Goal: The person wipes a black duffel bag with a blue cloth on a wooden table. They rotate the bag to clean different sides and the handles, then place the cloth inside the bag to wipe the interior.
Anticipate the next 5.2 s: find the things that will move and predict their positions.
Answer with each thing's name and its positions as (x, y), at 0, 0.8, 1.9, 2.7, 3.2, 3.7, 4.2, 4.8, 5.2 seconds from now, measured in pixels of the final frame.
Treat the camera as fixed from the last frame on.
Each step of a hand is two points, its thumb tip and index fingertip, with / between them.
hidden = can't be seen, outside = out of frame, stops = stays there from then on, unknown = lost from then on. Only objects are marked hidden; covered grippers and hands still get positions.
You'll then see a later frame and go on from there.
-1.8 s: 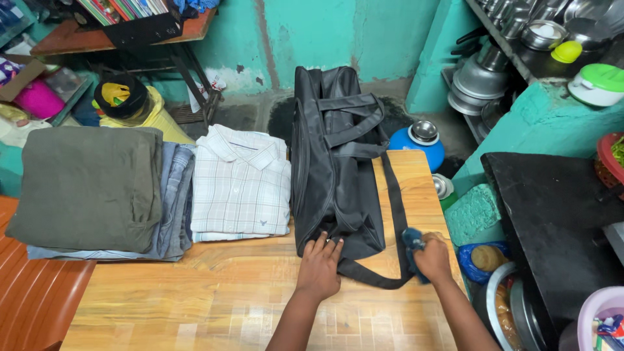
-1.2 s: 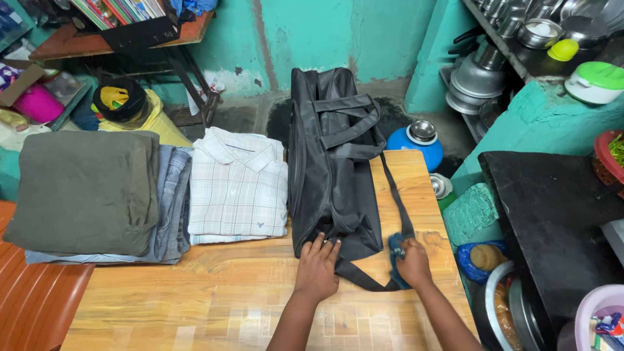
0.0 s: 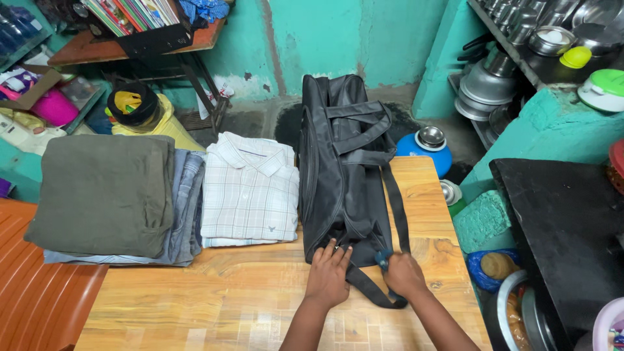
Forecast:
black duffel bag: (346, 171) (344, 175) (364, 192) (356, 191) (360, 205) (355, 195) (358, 195) (369, 190) (408, 203)
blue patterned cloth: (384, 259) (394, 254) (431, 286) (355, 254) (425, 248) (344, 265) (328, 258) (381, 254) (469, 277)
left hand: (347, 284)/(348, 248) (344, 287)/(348, 250) (320, 231)/(307, 241) (316, 246)/(313, 252) (321, 247)/(308, 263) (326, 259)/(328, 251) (351, 282)/(352, 268) (374, 303)/(370, 267) (342, 241)/(334, 214)
right hand: (385, 272)/(388, 263) (390, 243)/(397, 233) (427, 250)/(433, 254) (343, 231)/(344, 234) (425, 220)/(432, 215) (354, 284)/(339, 257) (353, 267)/(338, 246) (378, 253)/(388, 235) (481, 278)/(475, 262)

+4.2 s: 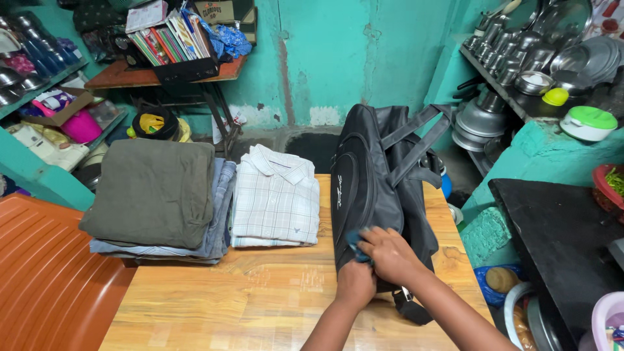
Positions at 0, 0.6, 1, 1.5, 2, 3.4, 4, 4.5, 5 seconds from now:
black duffel bag: (382, 193) (388, 192) (422, 203) (449, 215) (449, 213) (414, 220) (416, 213) (414, 219) (412, 217)
blue patterned cloth: (358, 245) (400, 249) (478, 265) (515, 272) (514, 277) (470, 221) (452, 235) (444, 245) (405, 276)
left hand: (375, 271)/(375, 259) (396, 289)/(391, 258) (367, 233)/(361, 209) (389, 213)/(393, 174) (393, 203)/(394, 178) (383, 204)/(368, 202) (370, 233)/(363, 205) (357, 242)/(353, 207) (354, 241)/(349, 208)
right hand: (380, 253)/(367, 235) (398, 247)/(405, 233) (489, 266)/(483, 251) (533, 273)/(516, 256) (535, 285)/(526, 266) (445, 233)/(453, 217) (430, 254)/(438, 235) (438, 261)/(431, 241) (416, 274)/(406, 259)

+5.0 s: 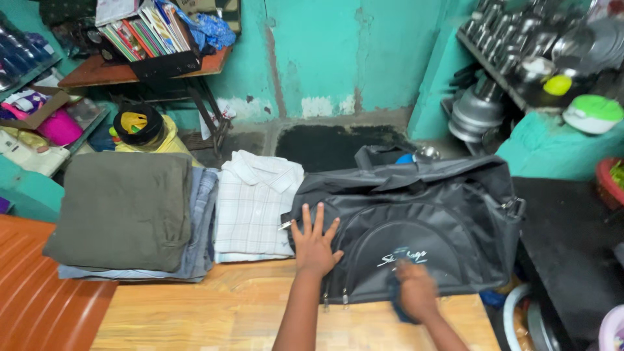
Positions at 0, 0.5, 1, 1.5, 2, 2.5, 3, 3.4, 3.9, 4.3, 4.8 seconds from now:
blue patterned cloth: (399, 288) (372, 302) (364, 316) (388, 259) (462, 298) (469, 299) (479, 290) (504, 266) (424, 268) (397, 282) (381, 297)
left hand: (342, 257)/(337, 220) (336, 255)/(332, 221) (334, 261)/(332, 226) (334, 265)/(331, 231) (334, 265)/(331, 231) (364, 267)/(353, 236) (390, 291)/(378, 285) outside/(388, 332) (361, 319)/(353, 265) stops
right hand: (410, 286)/(400, 270) (350, 304)/(375, 295) (348, 299)/(353, 292) (381, 240)/(387, 237) (466, 270)/(480, 273) (474, 271)/(488, 271) (488, 260)/(506, 251) (522, 244)/(530, 244) (420, 289)/(427, 266) (410, 288)/(406, 280) (383, 310)/(380, 303)

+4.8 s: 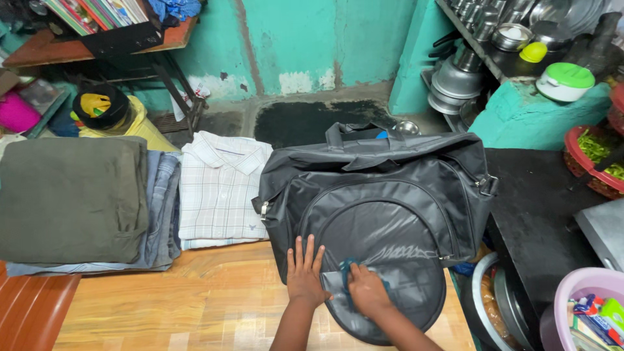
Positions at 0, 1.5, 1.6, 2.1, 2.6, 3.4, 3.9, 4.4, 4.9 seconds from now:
blue patterned cloth: (355, 273) (410, 217) (404, 214) (353, 279) (414, 229) (365, 212) (394, 227) (382, 259) (347, 279)
right hand: (357, 286)/(355, 279) (413, 231)/(421, 211) (395, 230)/(408, 209) (343, 300)/(326, 282) (412, 246)/(422, 227) (346, 224)/(341, 211) (385, 247)/(394, 228) (397, 274)/(384, 259) (358, 299)/(341, 284)

